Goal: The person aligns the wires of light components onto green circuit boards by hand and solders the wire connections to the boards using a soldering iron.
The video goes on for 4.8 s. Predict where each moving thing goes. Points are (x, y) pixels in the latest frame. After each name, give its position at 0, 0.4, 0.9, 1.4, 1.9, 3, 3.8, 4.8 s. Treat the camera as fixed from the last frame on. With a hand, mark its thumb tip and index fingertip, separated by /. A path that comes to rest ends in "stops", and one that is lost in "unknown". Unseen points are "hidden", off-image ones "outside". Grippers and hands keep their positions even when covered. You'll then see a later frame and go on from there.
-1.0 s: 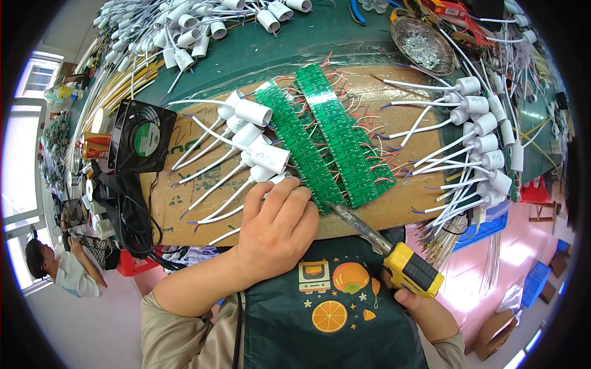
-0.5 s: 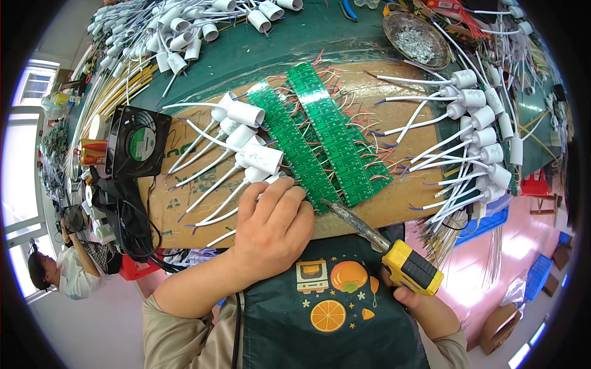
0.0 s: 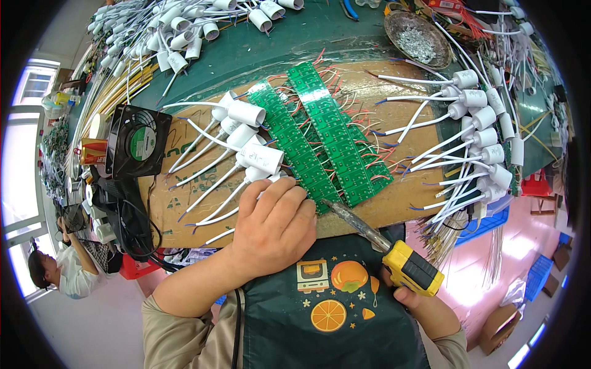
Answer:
left hand: (304, 215)/(309, 206) (303, 215)/(307, 210) (304, 213)/(308, 212) (304, 215)/(308, 211) (304, 214)/(308, 211) (303, 215)/(303, 206) (305, 227)/(303, 212) (303, 226)/(307, 209)

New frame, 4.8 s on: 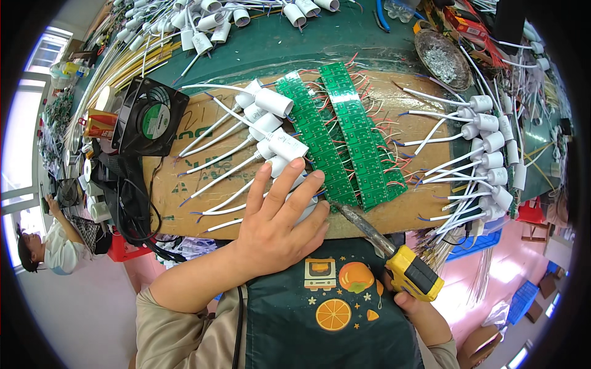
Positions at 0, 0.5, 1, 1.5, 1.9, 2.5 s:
yellow and black soldering gun: (405, 266) (407, 264) (412, 265) (511, 199) (502, 123) (464, 176)
left hand: (315, 225)/(322, 208) (315, 226)/(322, 208) (315, 226)/(324, 208) (313, 224)/(319, 209) (317, 223)/(322, 208) (298, 231)/(304, 187)
right hand: (391, 297)/(387, 283) (390, 297)/(388, 285) (394, 299)/(388, 280) (492, 242)/(483, 186) (489, 144)/(478, 124) (447, 208)/(436, 169)

